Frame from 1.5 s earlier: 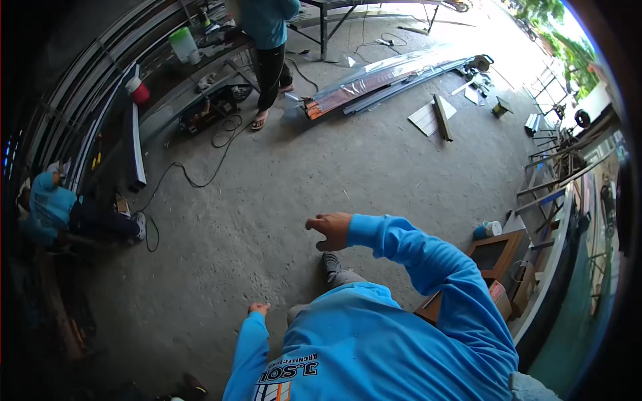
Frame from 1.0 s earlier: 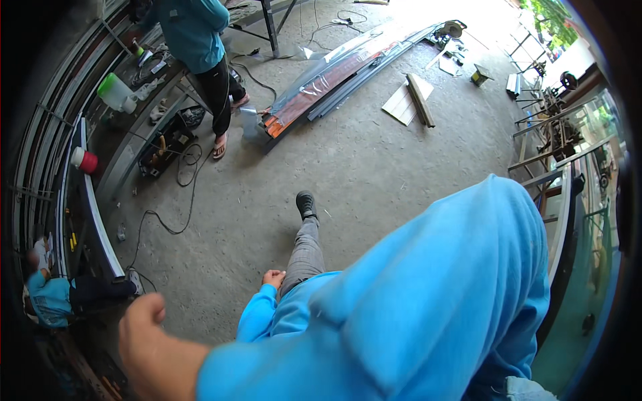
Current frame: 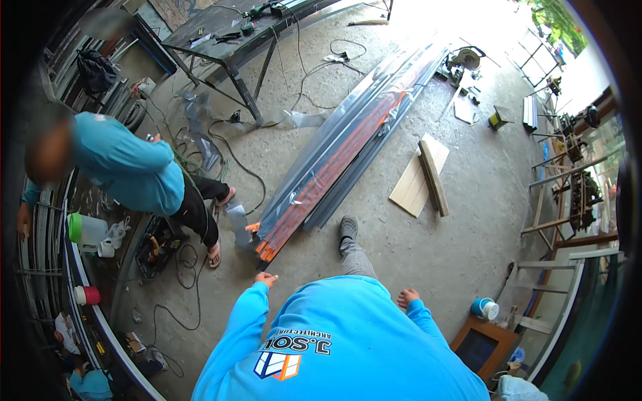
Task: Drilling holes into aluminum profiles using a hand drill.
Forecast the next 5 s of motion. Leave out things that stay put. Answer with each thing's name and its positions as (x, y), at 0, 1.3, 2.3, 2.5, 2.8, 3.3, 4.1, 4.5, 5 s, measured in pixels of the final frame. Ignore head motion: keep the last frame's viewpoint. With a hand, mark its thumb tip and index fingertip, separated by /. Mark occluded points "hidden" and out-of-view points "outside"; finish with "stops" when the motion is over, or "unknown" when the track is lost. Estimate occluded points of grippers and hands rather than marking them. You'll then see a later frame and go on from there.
green electric drill: (263, 10) (263, 10) (263, 10) (257, 16) (260, 8) outside outside stops
left hand: (279, 276)/(271, 278) (289, 49)/(286, 49) (285, 16)/(273, 10) (285, 16)/(274, 10) (285, 16)/(275, 9) (289, 11)/(283, 12) (287, 14)/(286, 13) (288, 12)/(285, 12) (289, 12)/(280, 15)
right hand: (402, 290)/(402, 290) (354, 80)/(356, 81) (270, 11)/(268, 10) (265, 16)/(265, 15) (265, 7)/(263, 10) outside stops

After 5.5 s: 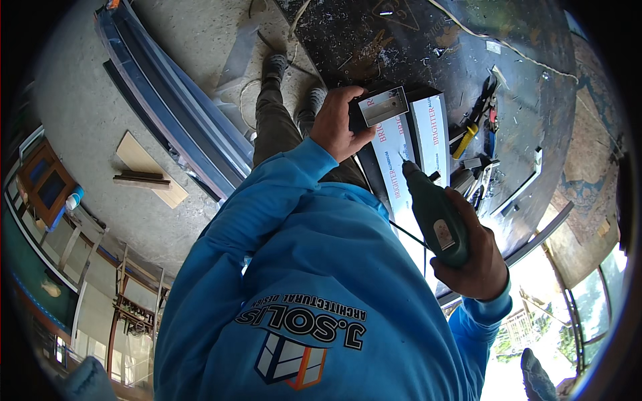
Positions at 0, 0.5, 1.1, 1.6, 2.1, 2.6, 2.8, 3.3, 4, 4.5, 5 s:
green electric drill: (436, 218) (437, 218) (420, 192) (415, 180) (417, 166) (416, 161) (413, 160) (413, 164) (428, 168) (438, 162) (459, 214)
small rectangular aluminum bracket: (384, 105) (385, 106) (384, 106) (385, 107) (384, 108) (383, 110) (384, 111) (387, 109) (383, 104) (374, 97) (365, 97)
right hand: (447, 261)/(453, 189) (449, 264)/(458, 194) (434, 249)/(450, 162) (430, 238)/(441, 152) (442, 232)/(433, 139) (432, 228)/(428, 139) (430, 229)/(425, 136) (441, 223)/(430, 135) (452, 208)/(434, 125) (452, 190)/(435, 115) (466, 235)/(447, 166)

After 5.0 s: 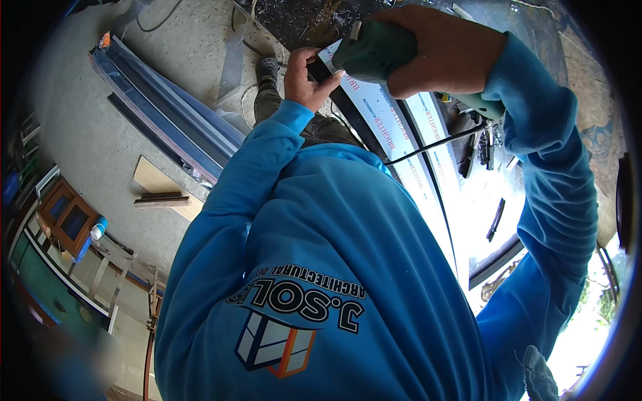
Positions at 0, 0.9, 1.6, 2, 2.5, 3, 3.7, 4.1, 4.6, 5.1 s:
green electric drill: (375, 52) (429, 75) (399, 80) (389, 75) (388, 79) (389, 71) (384, 84) (373, 89) stops
small rectangular aluminum bracket: (330, 56) (343, 54) (346, 57) (348, 60) (349, 61) (350, 61) (351, 64) (351, 62) (351, 61) hidden
left hand: (342, 75)/(320, 52) (341, 75)/(336, 71) (339, 81)/(337, 71) (343, 83)/(337, 74) (344, 83)/(338, 74) (342, 84)/(339, 75) (340, 89)/(334, 68) (340, 90)/(338, 62) (340, 90)/(335, 61) unknown
right hand: (410, 84)/(382, 52) (463, 128)/(426, 42) (437, 123)/(400, 51) (427, 116)/(389, 45) (428, 117)/(388, 48) (426, 108)/(387, 40) (421, 126)/(386, 50) (398, 131)/(375, 52) (409, 131)/(377, 56) (409, 133)/(374, 59)

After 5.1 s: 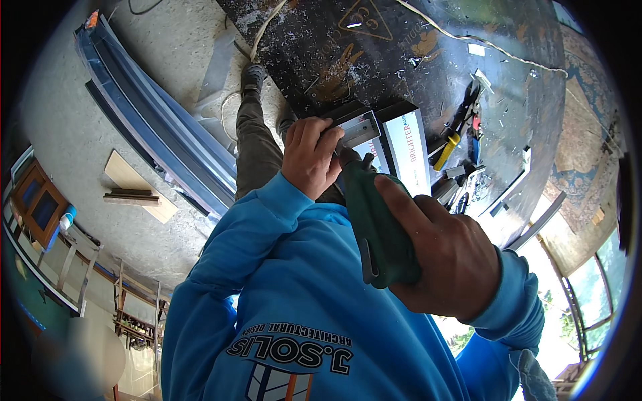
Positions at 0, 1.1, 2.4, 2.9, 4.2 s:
green electric drill: (381, 223) (457, 229) (430, 243) (509, 236) outside
right hand: (404, 270)/(393, 185) (463, 285)/(479, 201) (431, 287)/(451, 225) (499, 307)/(520, 225) (442, 196)/(448, 195)

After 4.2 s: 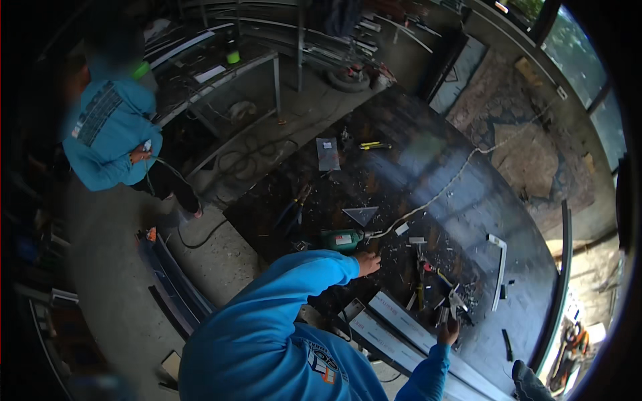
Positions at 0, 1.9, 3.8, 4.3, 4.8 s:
hand rivet gun: (453, 307) (442, 336) (361, 341) (369, 340) (370, 337)
left hand: (372, 269)/(373, 266) (444, 303)/(441, 303) (337, 314)/(338, 316) (342, 323)/(351, 298) (327, 316)/(339, 295)
right hand: (446, 321)/(450, 317) (440, 341)/(441, 331) (351, 361)/(358, 349) (363, 345)/(370, 342) (362, 335)/(371, 329)

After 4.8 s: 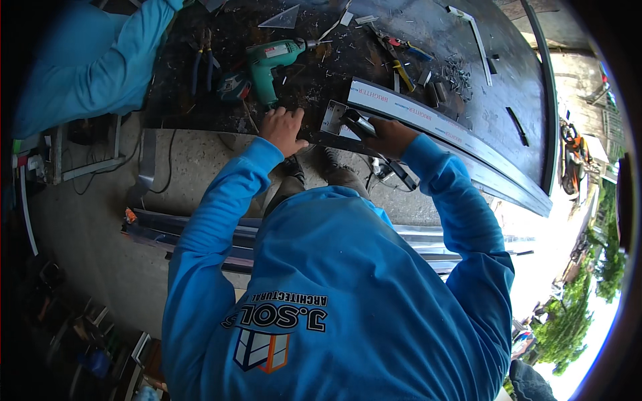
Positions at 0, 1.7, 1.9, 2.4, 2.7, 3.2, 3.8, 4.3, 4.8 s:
hand rivet gun: (373, 140) (368, 143) (371, 140) (368, 122) (360, 118) (363, 113) (362, 112) (373, 106) (366, 110)
long aluminum profile with white film: (463, 170) (466, 167) (465, 168) (429, 161) (423, 153) (407, 144) stops
left hand: (311, 142)/(309, 111) (329, 135)/(333, 100) (329, 134)/(333, 98) (326, 134)/(327, 97) (344, 135)/(320, 117) (339, 125)/(324, 119) (339, 128)/(320, 121) (340, 128)/(327, 127) (340, 128)/(327, 126)
right hand: (363, 142)/(369, 131) (361, 153)/(370, 145) (369, 156)/(373, 144) (384, 152)/(375, 137) (377, 132)/(369, 133) (368, 127)/(374, 114) (373, 134)/(370, 119) (380, 126)/(381, 116) (373, 129)/(377, 119)

